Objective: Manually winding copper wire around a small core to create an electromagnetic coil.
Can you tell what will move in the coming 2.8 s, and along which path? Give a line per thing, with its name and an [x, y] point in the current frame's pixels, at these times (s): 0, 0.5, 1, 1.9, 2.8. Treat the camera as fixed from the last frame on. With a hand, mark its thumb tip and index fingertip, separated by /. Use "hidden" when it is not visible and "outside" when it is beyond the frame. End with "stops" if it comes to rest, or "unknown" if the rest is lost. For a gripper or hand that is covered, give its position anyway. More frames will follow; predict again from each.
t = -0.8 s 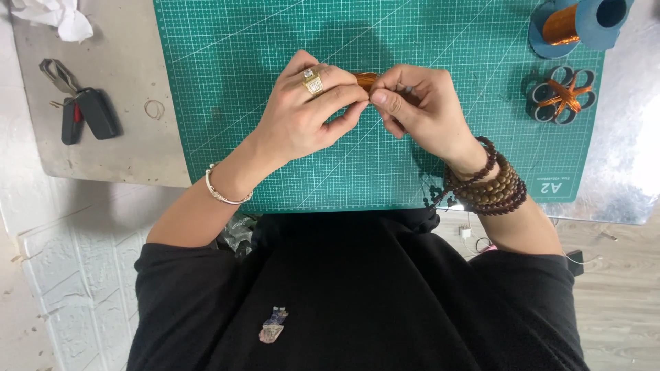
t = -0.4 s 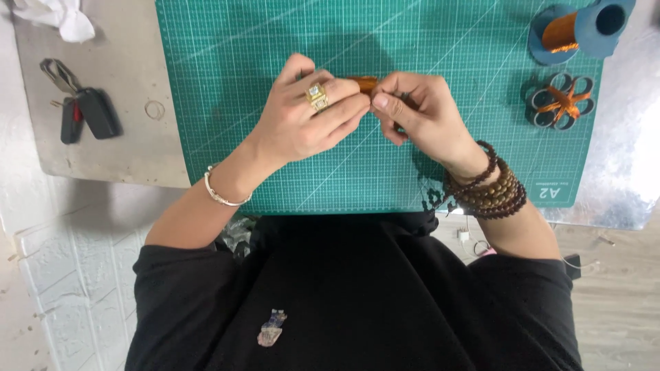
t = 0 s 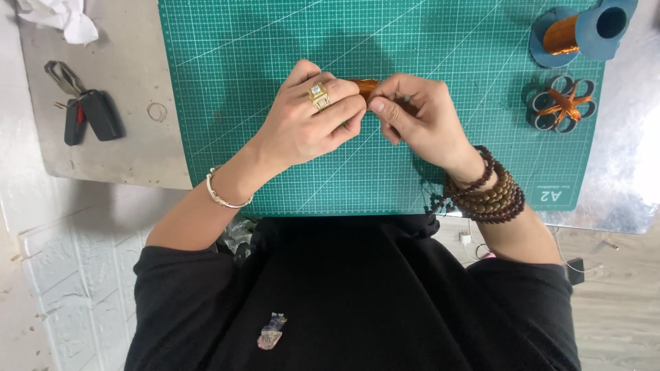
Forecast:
left hand: [362, 98]/[356, 106] [365, 117]/[376, 92] [365, 132]/[375, 125] [374, 126]/[374, 113] [370, 121]/[363, 111]
right hand: [372, 106]/[373, 112] [380, 110]/[381, 107] [375, 124]/[381, 127] [381, 109]/[383, 116] [387, 102]/[386, 107]

